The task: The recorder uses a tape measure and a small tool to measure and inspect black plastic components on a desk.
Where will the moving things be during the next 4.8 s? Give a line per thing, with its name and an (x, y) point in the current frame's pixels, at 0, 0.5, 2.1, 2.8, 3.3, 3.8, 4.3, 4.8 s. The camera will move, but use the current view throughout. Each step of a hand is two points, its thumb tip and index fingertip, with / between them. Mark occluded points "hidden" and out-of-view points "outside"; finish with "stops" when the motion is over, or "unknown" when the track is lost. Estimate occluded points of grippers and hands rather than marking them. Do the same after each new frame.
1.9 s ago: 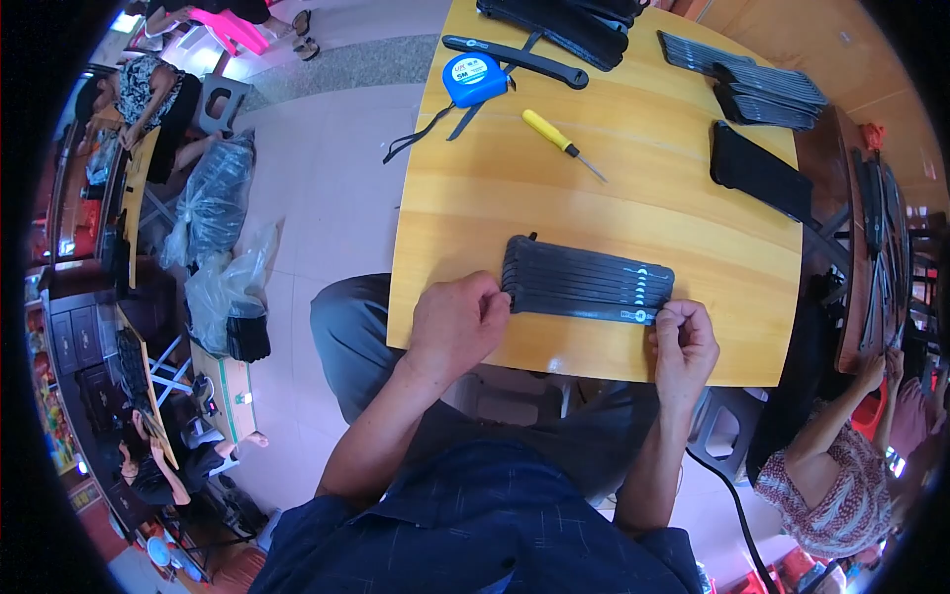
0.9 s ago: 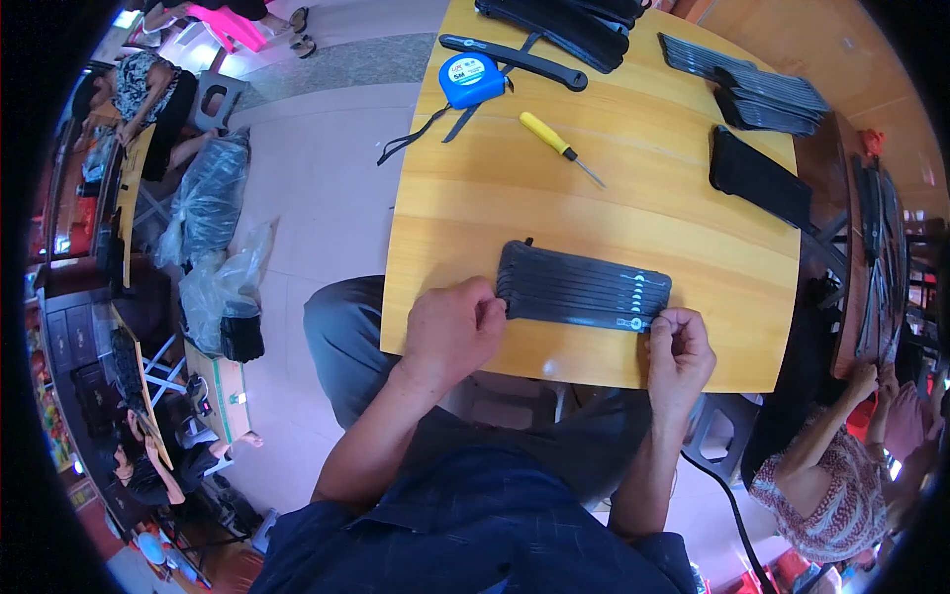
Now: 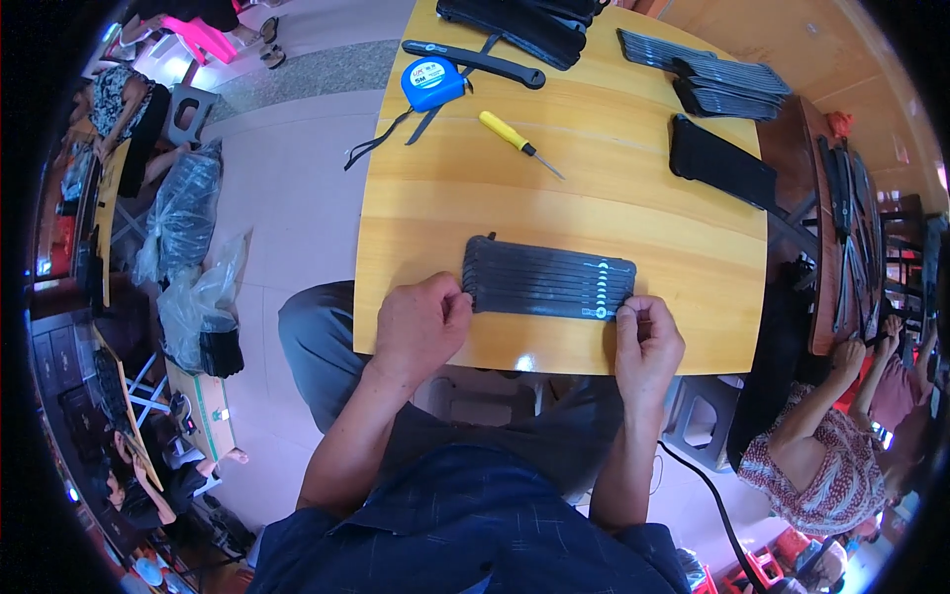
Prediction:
single black strap: hidden hidden hidden hidden (427, 178) (427, 178) (444, 174) (395, 178)
left hand: (466, 300)/(454, 308) (468, 296)/(454, 304) (494, 348)/(482, 283) (503, 359)/(489, 292) (465, 347)/(449, 288) (386, 214)/(381, 212) (433, 196)/(429, 197) (428, 200)/(425, 203)
right hand: (629, 309)/(630, 311) (630, 309)/(632, 308) (573, 341)/(622, 294) (528, 326)/(566, 276) (601, 328)/(641, 289) (671, 332)/(701, 309) (660, 359)/(700, 333) (653, 357)/(689, 332)

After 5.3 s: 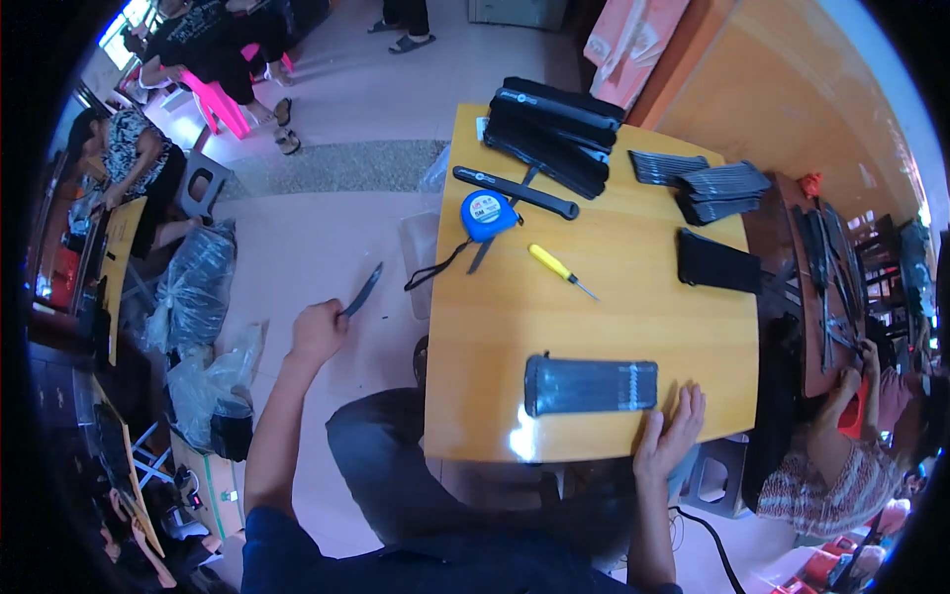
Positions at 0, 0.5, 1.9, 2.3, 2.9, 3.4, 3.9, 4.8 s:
single black strap: (359, 296) (465, 553) (585, 419) (585, 409) (587, 410) (588, 411) (587, 411) (587, 403)
left hand: (343, 320)/(339, 319) (447, 549)/(447, 539) (516, 417)/(515, 423) (513, 410)/(508, 412) (516, 410)/(507, 414) (516, 410)/(509, 411) (516, 407)/(506, 410) (521, 399)/(512, 401)
right hand: (658, 415)/(685, 390) (492, 547)/(484, 526) (646, 413)/(645, 409) (649, 401)/(645, 399) (652, 401)/(650, 401) stops

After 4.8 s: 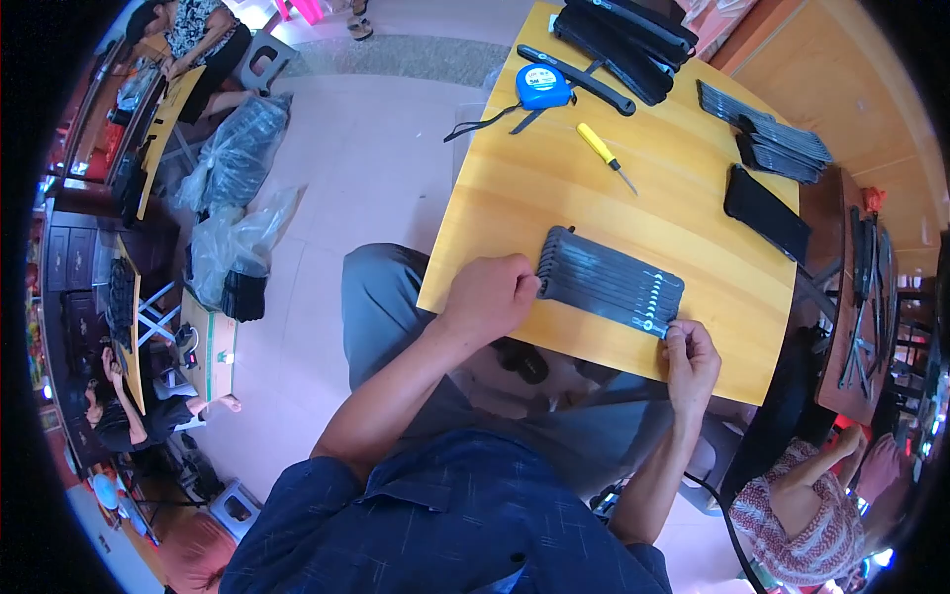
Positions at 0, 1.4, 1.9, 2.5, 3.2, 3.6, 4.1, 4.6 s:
left hand: (534, 281)/(524, 282) (531, 278)/(519, 282) (531, 279)/(517, 281) (530, 279)/(518, 282) (531, 276)/(518, 277) (566, 345)/(578, 300) (546, 354)/(548, 280) (569, 347)/(569, 266)
right hand: (674, 326)/(668, 329) (671, 321)/(666, 326) (670, 322)/(666, 328) (670, 320)/(669, 325) (669, 320)/(674, 323) (605, 342)/(632, 301) (594, 349)/(630, 301) (633, 320)/(684, 287)

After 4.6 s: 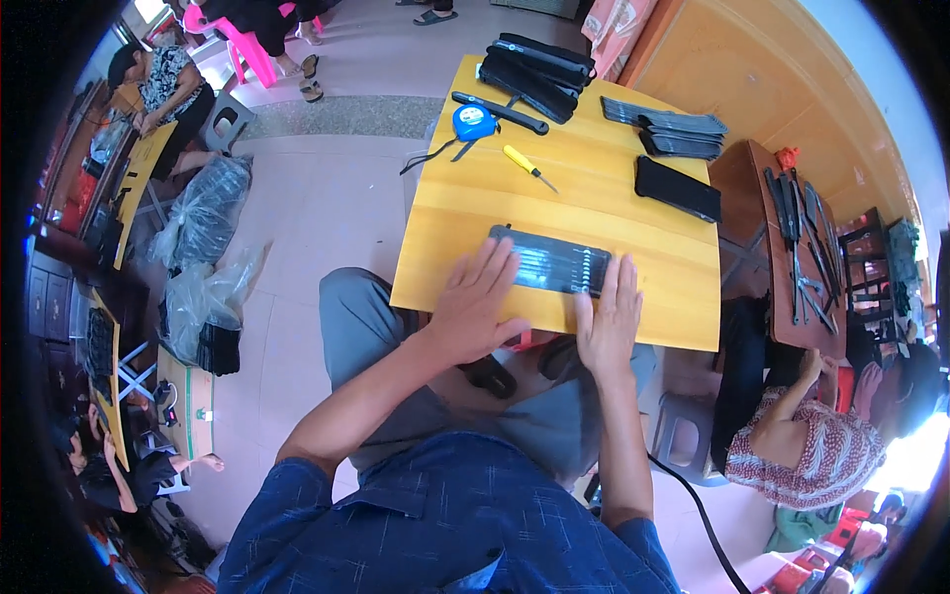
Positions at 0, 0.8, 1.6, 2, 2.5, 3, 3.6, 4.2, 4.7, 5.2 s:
blue tape measure: (475, 122) (475, 122) (465, 118) (483, 289) (465, 365) (470, 359) (466, 366) (465, 385) (453, 390) (455, 382)
left hand: (524, 325)/(511, 255) (513, 280)/(510, 219) (465, 139)/(454, 103) (480, 313)/(483, 272) (488, 387)/(464, 344) (489, 382)/(472, 322) (484, 384)/(468, 334) (491, 399)/(480, 361) (481, 404)/(471, 366) (475, 389)/(473, 351)
right hand: (575, 295)/(614, 259) (579, 250)/(610, 225) (570, 233)/(579, 210) (539, 286)/(506, 291) (500, 337)/(487, 347) (486, 337)/(486, 331) (484, 339)/(482, 335) (485, 365)/(486, 360) (478, 376)/(480, 364) (468, 407)/(468, 360)

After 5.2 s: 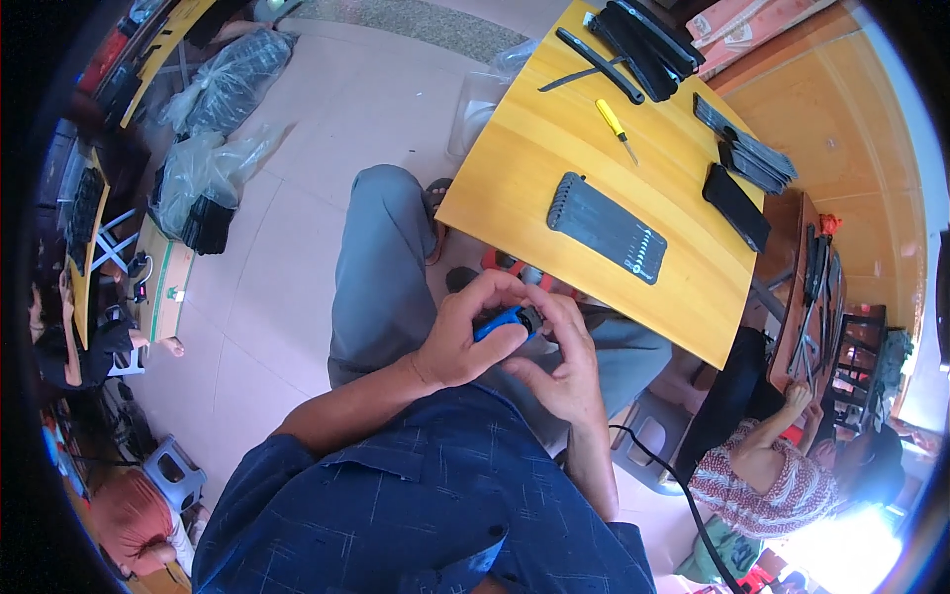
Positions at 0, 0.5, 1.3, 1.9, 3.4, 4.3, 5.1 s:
blue tape measure: (505, 325) (514, 337) (494, 347) (513, 306) (519, 298) (520, 298) (520, 221)
left hand: (520, 338)/(525, 295) (520, 348)/(530, 292) (520, 332)/(526, 347) (546, 300)/(557, 320) (559, 289)/(567, 311) (554, 292)/(564, 312) (561, 242)/(553, 208)
right hand: (503, 355)/(522, 304) (524, 358)/(536, 318) (600, 226)/(593, 235) (594, 195)/(595, 190) (604, 192)/(605, 188) (602, 192)/(602, 188) (556, 235)/(557, 220)

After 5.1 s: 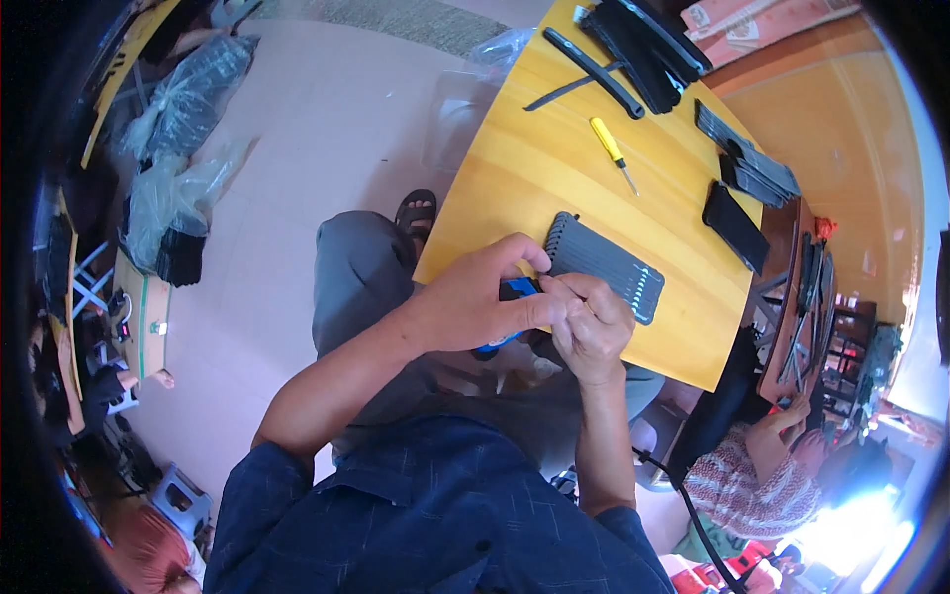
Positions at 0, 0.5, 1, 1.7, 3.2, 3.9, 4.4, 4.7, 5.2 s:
sheet of overlapping black straps: (603, 264) (593, 266) (595, 266) (587, 253) (655, 373) (669, 367) (691, 339) (652, 263) (636, 270)
blue tape measure: (509, 309) (541, 170) (559, 84) stops
left hand: (554, 315)/(542, 266) (568, 116)/(547, 74) (573, 177)/(533, 170) (548, 223)/(520, 238) (612, 386)/(643, 378) (617, 378)/(644, 374) (619, 355)/(644, 340) (609, 252)/(609, 249) (586, 251)/(589, 253)
right hand: (547, 294)/(548, 282) (598, 286)/(610, 271) (602, 284)/(610, 273) (598, 270)/(603, 263) (687, 389)/(688, 353) (702, 389)/(697, 347) (718, 391)/(713, 331) (726, 303)/(723, 289) (720, 224)/(705, 228)

